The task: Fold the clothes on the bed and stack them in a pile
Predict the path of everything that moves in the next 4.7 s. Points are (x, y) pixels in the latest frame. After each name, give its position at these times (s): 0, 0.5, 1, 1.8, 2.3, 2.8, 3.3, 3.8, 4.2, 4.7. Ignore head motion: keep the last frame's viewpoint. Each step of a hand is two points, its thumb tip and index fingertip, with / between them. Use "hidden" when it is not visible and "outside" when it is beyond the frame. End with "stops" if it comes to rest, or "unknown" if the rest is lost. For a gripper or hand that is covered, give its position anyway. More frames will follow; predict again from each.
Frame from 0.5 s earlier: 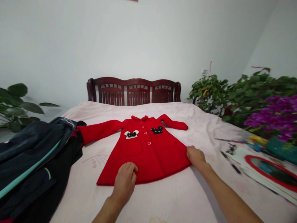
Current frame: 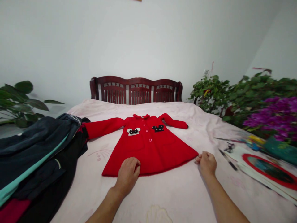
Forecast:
left hand: (138, 167)/(140, 166) (130, 175)/(135, 165) (133, 164)/(133, 167) (141, 162)/(142, 166) (140, 166)/(143, 164) (139, 163)/(142, 166) (140, 166)/(143, 168) (139, 164)/(142, 164) stops
right hand: (203, 151)/(200, 152) (163, 167)/(159, 164) (154, 162)/(152, 163) (150, 163)/(149, 162) (151, 161)/(151, 165) (145, 164)/(146, 167) (144, 163)/(145, 168) (151, 161)/(149, 164) (148, 163)/(148, 168) (152, 163)/(150, 166)

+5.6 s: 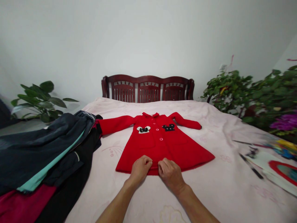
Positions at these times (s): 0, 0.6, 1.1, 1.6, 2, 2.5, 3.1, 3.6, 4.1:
left hand: (150, 162)/(153, 164) (150, 162)/(153, 164) (150, 162)/(153, 164) (151, 162)/(154, 164) (149, 167)/(155, 165) (139, 170)/(142, 166) (137, 172)/(139, 167) (161, 171)/(164, 163) (171, 170)/(171, 166)
right hand: (161, 163)/(161, 168) (161, 162)/(160, 166) (159, 164)/(159, 167) (164, 163)/(162, 165) (155, 179)/(155, 183) (156, 170)/(156, 176) (175, 163)/(172, 164) (180, 158)/(176, 161) (178, 159)/(175, 160)

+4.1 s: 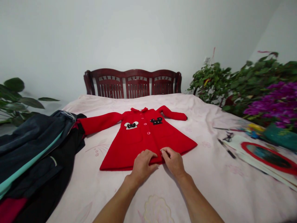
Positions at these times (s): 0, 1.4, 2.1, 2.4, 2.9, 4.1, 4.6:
left hand: (157, 161)/(157, 158) (153, 154)/(154, 155) (152, 153)/(153, 153) (148, 148)/(149, 149) (150, 151)/(150, 152) (145, 146)/(141, 145) (144, 146)/(140, 146)
right hand: (163, 150)/(161, 151) (158, 151)/(156, 152) (159, 149)/(157, 151) (163, 147)/(160, 148) (156, 148)/(154, 150) (152, 153)/(150, 156) (146, 155)/(146, 159)

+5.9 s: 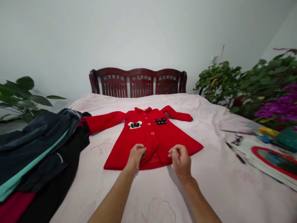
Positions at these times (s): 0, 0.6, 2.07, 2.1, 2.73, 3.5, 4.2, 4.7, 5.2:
left hand: (149, 147)/(143, 147) (161, 164)/(161, 154) (153, 160)/(157, 154) (150, 158)/(153, 152) (133, 154)/(133, 145) (128, 149)/(129, 142) unknown
right hand: (174, 149)/(173, 149) (214, 154)/(217, 148) (180, 149)/(181, 144) (180, 149)/(181, 144) (180, 149)/(181, 144) (172, 143)/(170, 139) (155, 143)/(153, 136) stops

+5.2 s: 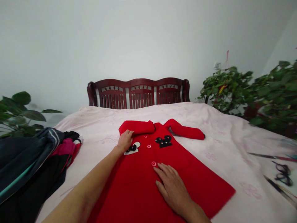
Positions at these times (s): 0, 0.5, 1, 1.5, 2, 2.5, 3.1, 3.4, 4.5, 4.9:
red child's coat: (151, 165) (151, 163) (151, 164) (153, 163) (152, 163) (152, 168) (151, 174) (152, 171) (148, 168) (146, 160)
left hand: (133, 138)/(135, 133) (132, 132)/(135, 129) (134, 152)/(135, 143) (132, 163)/(134, 152) (131, 162)/(133, 152) (111, 162)/(112, 157) (108, 195)/(123, 178) (105, 208)/(128, 187) (106, 156)/(112, 156) (121, 144)/(118, 149)
right hand: (158, 181)/(153, 168) (159, 181)/(153, 168) (171, 146)/(169, 143) (181, 127)/(179, 124) (146, 135)/(144, 133) (191, 155)/(194, 156) (184, 165)/(177, 166) (191, 196)/(176, 182) (180, 150)/(173, 145) (164, 138)/(168, 138)

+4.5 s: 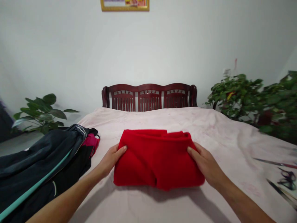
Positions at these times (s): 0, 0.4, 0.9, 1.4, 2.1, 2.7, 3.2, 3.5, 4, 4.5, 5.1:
red child's coat: (159, 160) (155, 157) (156, 157) (162, 137) (159, 161) stops
left hand: (130, 145)/(132, 147) (135, 141)/(132, 145) unknown
right hand: (186, 145)/(180, 142) (171, 139)/(175, 139) (172, 140)/(173, 142) (184, 141)/(186, 132) (198, 159)/(191, 149) (180, 172)/(174, 163) (177, 175)/(173, 165) (173, 175)/(173, 165) (174, 174)/(174, 165) (176, 175)/(174, 166) (190, 193)/(194, 192)

